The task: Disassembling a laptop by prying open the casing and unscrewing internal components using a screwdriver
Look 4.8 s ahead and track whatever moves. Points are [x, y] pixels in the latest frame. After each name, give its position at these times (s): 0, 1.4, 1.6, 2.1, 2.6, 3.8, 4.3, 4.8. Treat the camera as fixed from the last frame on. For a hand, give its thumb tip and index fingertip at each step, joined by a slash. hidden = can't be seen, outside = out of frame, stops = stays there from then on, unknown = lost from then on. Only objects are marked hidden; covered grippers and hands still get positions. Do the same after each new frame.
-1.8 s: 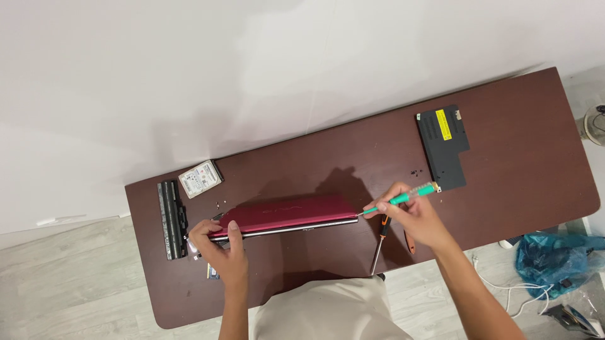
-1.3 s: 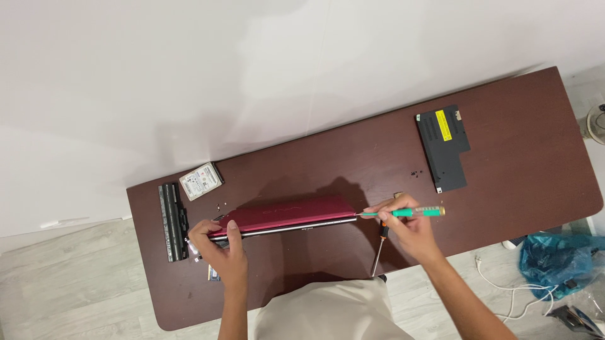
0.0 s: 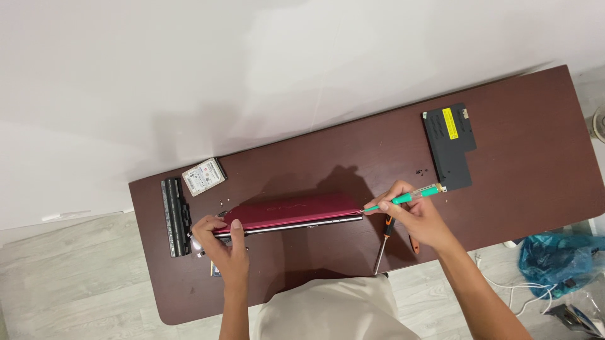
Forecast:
green screwdriver: [404, 198] [412, 213] [414, 214] [413, 220] [407, 218] [395, 217] [382, 201] [381, 217]
right hand: [382, 204]/[388, 207] [394, 210]/[398, 213] [395, 210]/[398, 214] [390, 216]/[394, 218] [383, 218]/[388, 219] [370, 216]/[376, 217] [361, 209]/[363, 211] [354, 218]/[358, 218]

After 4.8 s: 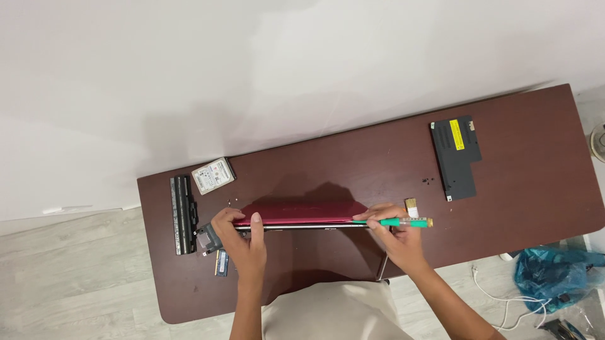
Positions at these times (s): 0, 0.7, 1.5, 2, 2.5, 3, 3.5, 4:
green screwdriver: [392, 222] [377, 218] [380, 228] [376, 228] [370, 223] [362, 225] [353, 230] [353, 210]
right hand: [366, 222]/[369, 222] [352, 218]/[357, 219] [353, 229]/[358, 225] [350, 228]/[356, 227] [344, 224]/[350, 223] [339, 230]/[345, 229] [329, 232]/[334, 230] [334, 223]/[336, 219]

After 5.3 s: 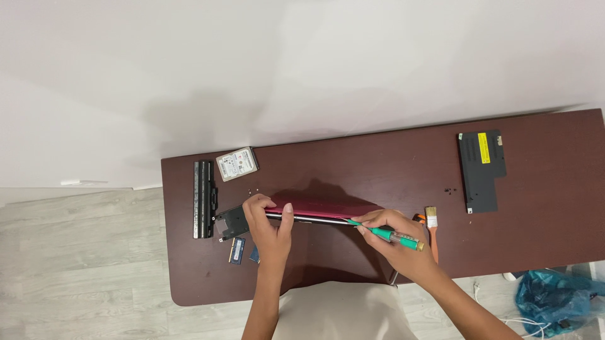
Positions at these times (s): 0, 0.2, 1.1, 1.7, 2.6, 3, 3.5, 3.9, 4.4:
green screwdriver: [384, 234] [380, 234] [363, 237] [355, 225] [343, 226] [335, 225] [329, 209] [321, 222] [323, 223]
left hand: [287, 205]/[275, 207] [287, 205]/[274, 207] [290, 206]/[276, 211] [290, 204]/[276, 209] [287, 208]/[276, 206] [285, 209]/[276, 206] [284, 212]/[276, 204] [268, 215]/[273, 197] [267, 211]/[269, 197]
right hand: [362, 230]/[370, 233] [356, 230]/[361, 231] [343, 234]/[346, 235] [332, 226]/[336, 223] [320, 225]/[324, 224] [313, 223]/[317, 223] [309, 215]/[315, 211] [299, 221]/[304, 220] [301, 223]/[305, 221]

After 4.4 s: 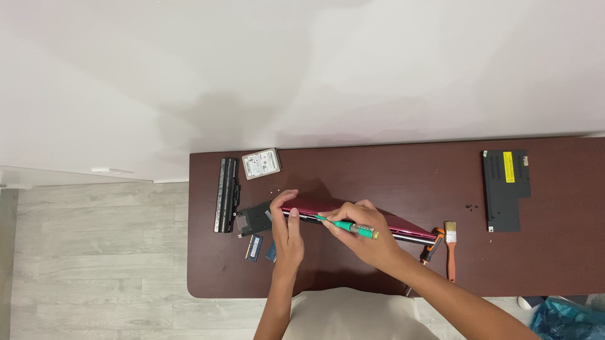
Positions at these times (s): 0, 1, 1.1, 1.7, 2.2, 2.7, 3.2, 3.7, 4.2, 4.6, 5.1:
green screwdriver: [347, 226] [343, 224] [341, 224] [336, 206] [327, 218] [316, 232] [321, 207] [319, 221] [324, 213] stops
right hand: [325, 224]/[329, 222] [321, 221]/[324, 219] [320, 221]/[323, 220] [317, 212]/[319, 208] [308, 217]/[313, 217] [298, 224]/[305, 228] [302, 210]/[306, 210] [301, 218]/[304, 218] [305, 214]/[309, 212] stops

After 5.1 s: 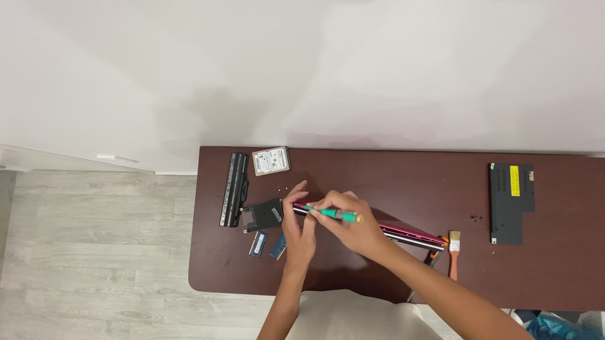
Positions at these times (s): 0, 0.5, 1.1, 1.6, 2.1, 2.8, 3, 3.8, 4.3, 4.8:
red laptop: [373, 226] [369, 226] [372, 227] [372, 226] [366, 224] [359, 222] [357, 224] [355, 223] [356, 223] [350, 236]
green screwdriver: [334, 213] [335, 193] [329, 222] [327, 218] [330, 197] [356, 192] [363, 206] [362, 225] [360, 227] [401, 245]
left hand: [313, 213]/[308, 195] [315, 211]/[307, 195] [313, 209]/[309, 197] [314, 207]/[309, 195] [315, 206]/[309, 193] [315, 207]/[298, 201] [314, 209]/[296, 202] [312, 212]/[297, 203] [312, 213]/[295, 199] [281, 217]/[294, 202]
right hand: [315, 214]/[319, 211] [318, 203]/[320, 200] [310, 219]/[315, 220] [313, 217]/[315, 214] [312, 206]/[318, 201] [332, 197]/[332, 196] [345, 211]/[340, 202] [350, 218]/[346, 217] [350, 221]/[344, 219] [380, 239]/[369, 229]

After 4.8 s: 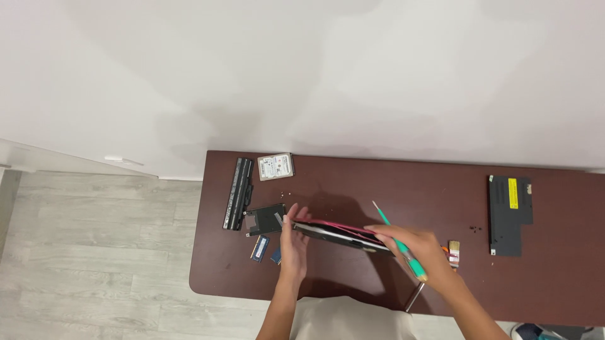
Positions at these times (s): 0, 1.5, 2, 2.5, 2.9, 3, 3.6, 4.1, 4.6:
red laptop: [352, 238] [359, 236] [358, 240] [358, 241] [359, 240] [359, 240] [359, 241] stops
green screwdriver: [402, 246] [504, 278] [467, 284] [464, 281] [467, 280] [475, 285] [483, 298] [478, 279] [458, 279]
left hand: [285, 218]/[297, 205] [327, 235]/[313, 222] [323, 245]/[310, 232] [322, 247]/[309, 233] [324, 244]/[312, 233] [324, 244]/[312, 232] [326, 245]/[313, 234] [331, 246]/[319, 235] [328, 247]/[313, 235]
right hand: [381, 241]/[371, 231] [491, 270]/[461, 261] [445, 280]/[440, 278] [442, 276]/[436, 276] [444, 277]/[439, 277] [447, 280]/[445, 279] [449, 290]/[445, 285] [459, 274]/[454, 276] [439, 273]/[437, 277]

